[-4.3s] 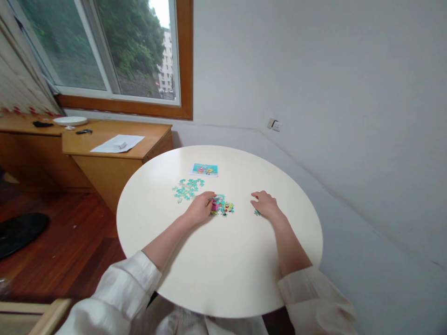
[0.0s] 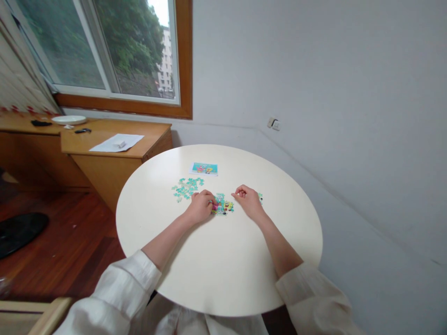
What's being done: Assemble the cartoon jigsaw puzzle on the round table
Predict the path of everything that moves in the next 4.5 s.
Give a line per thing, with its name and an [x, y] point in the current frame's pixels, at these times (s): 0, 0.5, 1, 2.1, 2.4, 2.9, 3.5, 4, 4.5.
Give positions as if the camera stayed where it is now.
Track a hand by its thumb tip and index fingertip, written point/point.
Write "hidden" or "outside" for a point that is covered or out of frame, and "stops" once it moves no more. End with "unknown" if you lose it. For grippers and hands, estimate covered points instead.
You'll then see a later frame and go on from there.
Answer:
light green puzzle piece: [261, 195] hidden hidden [260, 194] [261, 194] [258, 190] [229, 196] [221, 201] [220, 204]
left hand: [209, 204]/[217, 207] [212, 205]/[221, 207] [224, 218]/[224, 202] [220, 212]/[220, 201] [219, 209]/[220, 201] [207, 205]/[214, 208] [212, 213]/[221, 216] stops
right hand: [232, 194]/[236, 195] [236, 191]/[239, 193] [244, 184]/[246, 189] [262, 196]/[259, 194] [261, 197]/[262, 196] [256, 191]/[257, 190] [229, 197]/[230, 195] [222, 202]/[219, 201] [221, 204]/[219, 203]

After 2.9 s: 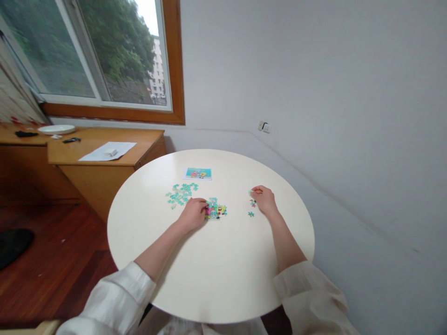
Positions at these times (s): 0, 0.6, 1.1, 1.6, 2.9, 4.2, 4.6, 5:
partly assembled cartoon puzzle: [214, 209] [214, 209] [214, 209] [214, 209] [214, 209] [223, 222] [222, 220] [220, 217]
light green puzzle piece: [251, 192] [223, 200] [215, 206] [214, 209] hidden hidden hidden hidden
left hand: [202, 210]/[209, 213] [207, 217]/[216, 220] [207, 217]/[217, 219] [206, 217]/[217, 220] [205, 218]/[216, 218] [220, 226]/[222, 209] [219, 222]/[220, 209] [217, 219]/[218, 207]
right hand: [250, 193]/[251, 192] [223, 200]/[224, 198] [216, 206]/[214, 205] [216, 208]/[214, 207] [230, 194]/[229, 195] [255, 202]/[254, 201] stops

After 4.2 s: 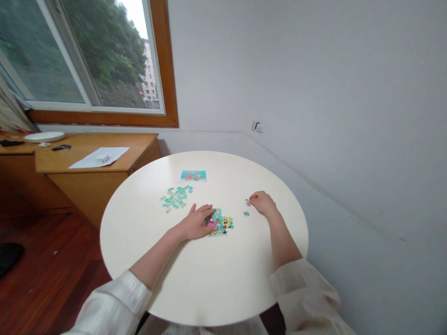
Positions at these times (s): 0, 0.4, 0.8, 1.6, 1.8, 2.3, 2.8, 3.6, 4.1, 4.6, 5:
partly assembled cartoon puzzle: [219, 223] [218, 221] [216, 219] [215, 212] stops
puzzle piece with black and white markings: [248, 200] [248, 200] [247, 199] [242, 194] [232, 195] [224, 201] [222, 201] [219, 209] [218, 212] stops
right hand: [250, 202]/[249, 200] [251, 202]/[250, 201] [251, 201]/[248, 199] [244, 196]/[241, 195] [234, 198]/[230, 196] [222, 203]/[222, 201] [223, 205]/[220, 201] [219, 210]/[220, 210] [220, 217]/[220, 217] stops

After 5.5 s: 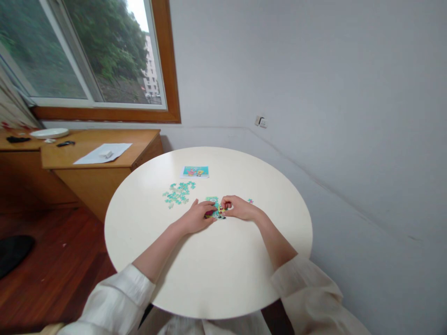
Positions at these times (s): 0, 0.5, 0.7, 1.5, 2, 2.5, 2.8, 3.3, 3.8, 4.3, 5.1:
teal and green puzzle piece: [248, 210] [248, 210] [248, 210] [248, 210] [248, 210] [248, 208] [247, 207] [248, 207] [236, 199] [231, 201] [228, 203]
right hand: [222, 215]/[224, 211] [229, 196]/[234, 196] [235, 191]/[239, 192] [251, 201]/[250, 199] [249, 202]/[249, 201] [247, 214]/[243, 208] [247, 213]/[243, 208] [248, 213]/[247, 209] [234, 200]/[236, 198] [229, 202]/[230, 200] [227, 204]/[227, 204]

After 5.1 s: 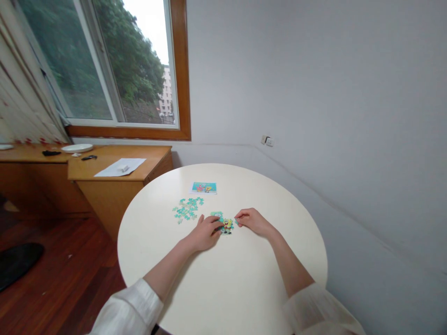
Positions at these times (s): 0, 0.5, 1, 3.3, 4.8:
purple and blue puzzle piece: [258, 221] [258, 221] [258, 221] [258, 221] [250, 217]
left hand: [221, 231]/[226, 226] [220, 231]/[226, 225] [220, 231]/[225, 226] [219, 231]/[225, 225] [211, 223]/[215, 222]
right hand: [235, 222]/[235, 221] [233, 221]/[232, 220] [234, 219]/[235, 218] [251, 210]/[256, 211] [249, 219]/[252, 219]

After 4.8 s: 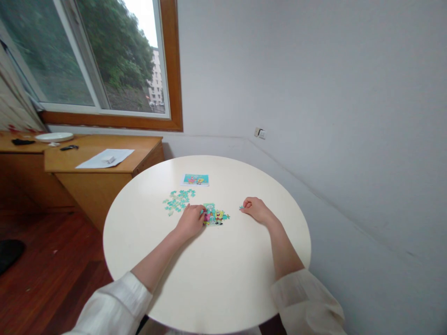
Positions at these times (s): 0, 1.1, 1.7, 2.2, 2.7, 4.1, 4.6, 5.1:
purple and blue puzzle piece: [242, 207] [238, 202] [237, 202] [235, 203] [228, 208] [225, 207] [216, 206] [219, 207]
turquoise puzzle piece: [203, 212] [202, 211] [203, 212] [205, 213] [205, 213] [202, 204] [211, 208] [205, 207]
left hand: [202, 214]/[207, 213] [201, 214]/[206, 211] [202, 214]/[207, 212] [205, 217]/[209, 214] [205, 217]/[208, 215] [200, 205]/[206, 203] [216, 211]/[214, 208] [207, 208]/[207, 209]
right hand: [241, 210]/[244, 209] [236, 203]/[233, 200] [236, 204]/[233, 201] [236, 204]/[232, 203] [227, 209]/[226, 206] [224, 208]/[224, 204] [216, 213]/[215, 208] [215, 210]/[217, 208]

